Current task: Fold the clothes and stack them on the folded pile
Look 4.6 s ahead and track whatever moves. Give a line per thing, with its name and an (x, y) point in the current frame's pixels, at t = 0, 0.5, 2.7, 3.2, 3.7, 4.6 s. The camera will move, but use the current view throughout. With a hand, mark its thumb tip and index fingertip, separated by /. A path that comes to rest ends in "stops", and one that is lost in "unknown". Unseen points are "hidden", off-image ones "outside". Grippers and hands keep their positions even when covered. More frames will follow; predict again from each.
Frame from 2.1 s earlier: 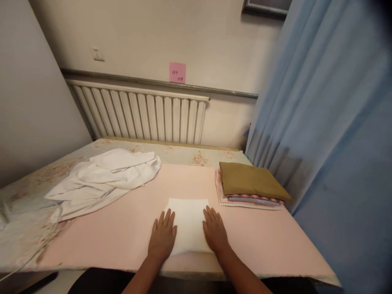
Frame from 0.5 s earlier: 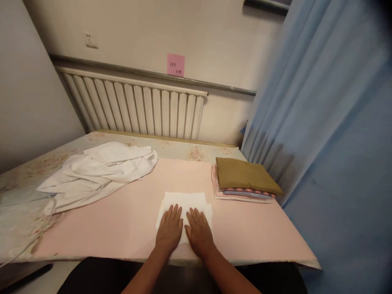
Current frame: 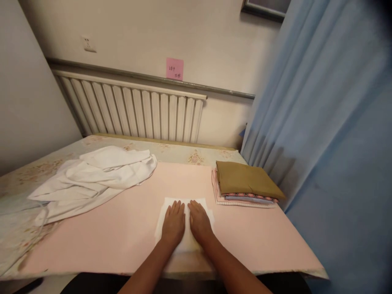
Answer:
folded white garment: (186, 223) (186, 223) (241, 168) (252, 169) (248, 175) (250, 178)
left hand: (182, 215)/(183, 205) (183, 210)/(182, 200) (224, 166)/(223, 160) (236, 166)/(236, 161) (235, 176)/(232, 171) (225, 187)/(220, 181)

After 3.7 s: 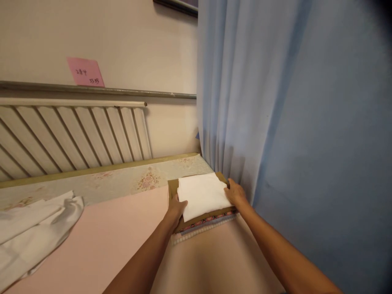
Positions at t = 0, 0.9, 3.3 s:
left hand: (188, 202)/(185, 194) (175, 227)/(172, 215) outside
right hand: (224, 187)/(223, 180) (194, 201)/(195, 191) outside/(103, 293)

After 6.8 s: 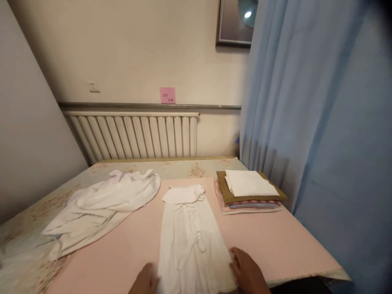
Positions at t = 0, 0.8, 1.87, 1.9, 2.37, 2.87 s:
white blouse with front ties: (190, 237) (190, 233) (186, 222) (186, 222) (186, 216) (186, 215)
right hand: (235, 263)/(228, 252) (201, 245)/(198, 231) (187, 182)/(186, 184) (187, 179)/(186, 180) (193, 178)/(193, 178) (203, 184)/(204, 184)

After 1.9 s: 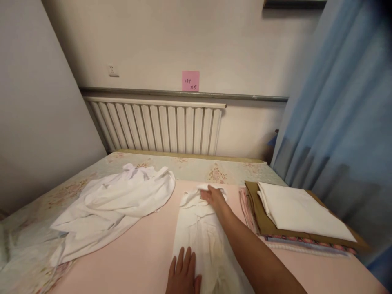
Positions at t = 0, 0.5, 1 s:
white blouse with front ties: (204, 243) (204, 237) (203, 233)
right hand: (207, 186)/(206, 187) (215, 187)/(215, 186) (226, 195)/(227, 194)

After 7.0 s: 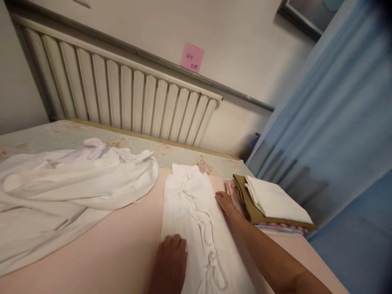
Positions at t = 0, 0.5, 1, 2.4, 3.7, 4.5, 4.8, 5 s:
left hand: (180, 251)/(187, 250) (181, 250)/(187, 247) (181, 250)/(187, 246) (181, 251)/(187, 246) (182, 251)/(187, 247) (185, 270)/(182, 247) (184, 290)/(182, 263) outside/(180, 275)
right hand: (216, 193)/(216, 193) (216, 201)/(215, 194) (216, 201)/(215, 194) (216, 201)/(215, 194) (215, 200)/(214, 195) (239, 255)/(232, 247) (247, 276)/(237, 260) (252, 286)/(241, 267)

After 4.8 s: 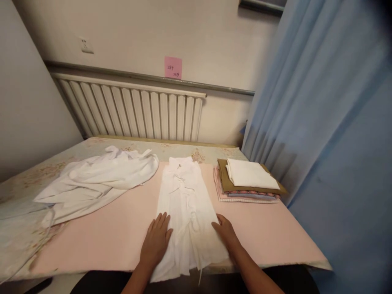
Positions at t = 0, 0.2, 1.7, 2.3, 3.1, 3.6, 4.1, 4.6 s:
left hand: (170, 229)/(170, 217) (168, 236)/(168, 222) (186, 266)/(191, 272) (188, 264)/(193, 267) (194, 269)/(199, 268) (192, 268)/(197, 269) (190, 249)/(192, 238) (185, 233)/(186, 218)
right hand: (214, 223)/(211, 216) (216, 228)/(212, 220) (219, 234)/(215, 222) stops

